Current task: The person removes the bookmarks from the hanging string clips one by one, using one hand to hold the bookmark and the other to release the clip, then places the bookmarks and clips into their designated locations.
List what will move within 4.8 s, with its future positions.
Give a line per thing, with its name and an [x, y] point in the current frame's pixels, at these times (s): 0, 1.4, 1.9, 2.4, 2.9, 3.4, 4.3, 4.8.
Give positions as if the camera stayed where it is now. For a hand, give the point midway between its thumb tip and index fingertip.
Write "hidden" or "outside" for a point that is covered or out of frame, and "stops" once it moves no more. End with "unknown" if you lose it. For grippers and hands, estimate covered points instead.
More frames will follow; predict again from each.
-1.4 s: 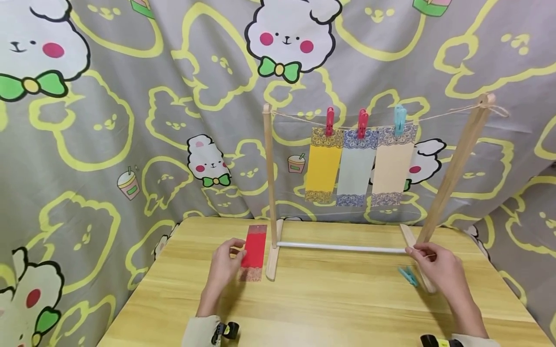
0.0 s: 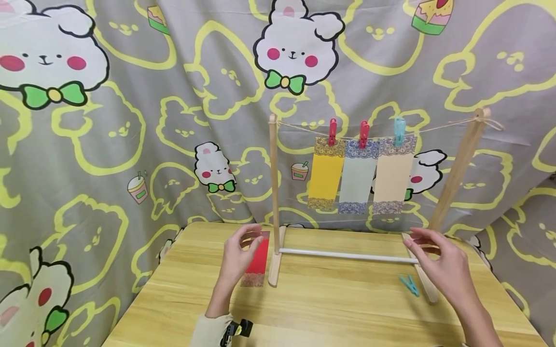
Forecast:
left hand: [262, 235] [282, 221] [289, 214] [294, 210] [299, 206] [306, 203] [314, 197] [318, 198]
right hand: [411, 237] [402, 207] [397, 195] [392, 183] [382, 173] [373, 160] [356, 139] [339, 129]

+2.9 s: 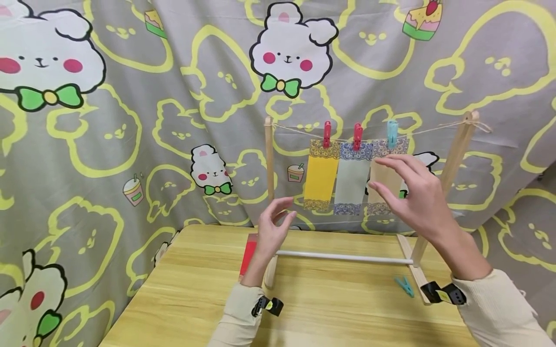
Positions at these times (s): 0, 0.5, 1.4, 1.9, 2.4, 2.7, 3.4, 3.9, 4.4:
yellow bookmark: [321, 176] [321, 176] [321, 176] [321, 176] [321, 176] [321, 178] [317, 176] [311, 178] [305, 181]
red clothespin: [327, 135] [327, 135] [327, 135] [327, 135] [327, 135] [327, 135] [325, 130] [330, 120] [340, 118]
left hand: [295, 207] [301, 204] [309, 198] [313, 199] [315, 201] [314, 201] [307, 199] [302, 202] [296, 204]
right hand: [375, 174] [367, 162] [349, 141] [333, 131] [325, 126] [324, 124] [326, 117] [333, 105] [344, 103]

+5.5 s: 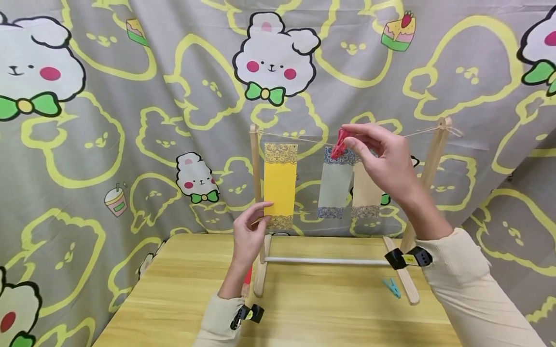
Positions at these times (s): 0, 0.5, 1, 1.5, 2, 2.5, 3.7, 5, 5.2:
yellow bookmark: [280, 186] [269, 195] [256, 198] [247, 200] [241, 202] [229, 204] [217, 212] [208, 228] [203, 231]
red clothespin: [341, 146] [349, 166] [359, 179] [367, 186] [378, 193] [389, 201] [402, 222] [410, 240] [403, 241]
left hand: [271, 210] [259, 220] [247, 225] [239, 227] [234, 228] [221, 230] [209, 238] [197, 250] [191, 252]
right hand: [346, 134] [357, 156] [368, 170] [376, 179] [389, 187] [401, 194] [415, 217] [423, 237] [415, 237]

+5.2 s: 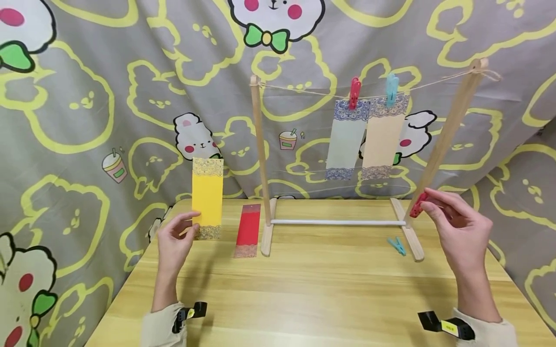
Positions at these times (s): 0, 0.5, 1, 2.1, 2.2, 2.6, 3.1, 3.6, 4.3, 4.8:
yellow bookmark: [207, 199] [211, 204] [213, 211] [221, 225] [222, 226] [223, 227] [222, 229] [225, 231] [228, 230] [229, 229]
red clothespin: [419, 204] [416, 208] [412, 214] [396, 232] [395, 234] [393, 240] [383, 245] [380, 247] stops
left hand: [196, 220] [199, 224] [200, 230] [205, 239] [206, 240] [209, 242] [209, 244] [211, 245] stops
right hand: [432, 200] [428, 206] [420, 209] [399, 223] [397, 226] [394, 229] [382, 235] [378, 236] [375, 238] [374, 242]

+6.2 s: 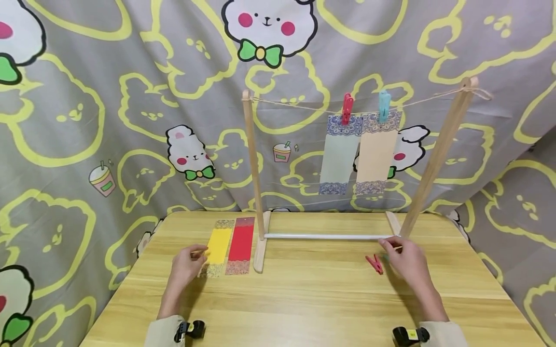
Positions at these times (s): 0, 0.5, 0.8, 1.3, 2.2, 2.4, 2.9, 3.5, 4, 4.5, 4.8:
left hand: [205, 255] [206, 250] [209, 247] [214, 245] [232, 236] [235, 233] [241, 228] [260, 221] [272, 211] [285, 205] [289, 202]
right hand: [383, 243] [388, 241] [388, 240] [390, 240] [395, 231] [396, 227] [398, 219] [396, 205] [398, 199] [393, 189] [391, 182]

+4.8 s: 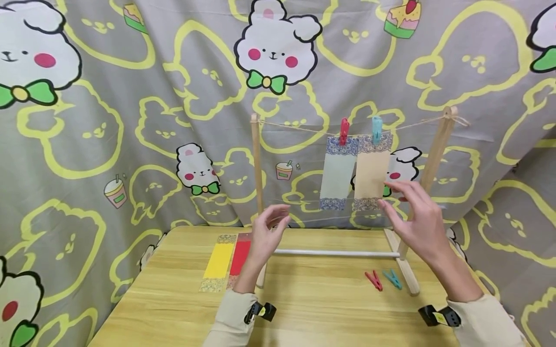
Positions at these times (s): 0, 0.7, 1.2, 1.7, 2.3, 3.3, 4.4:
left hand: [290, 214] [307, 207] [313, 201] [320, 196] [326, 194] [322, 195] [320, 198]
right hand: [385, 195] [374, 178] [367, 166] [361, 149] [349, 128] [344, 117] [348, 115]

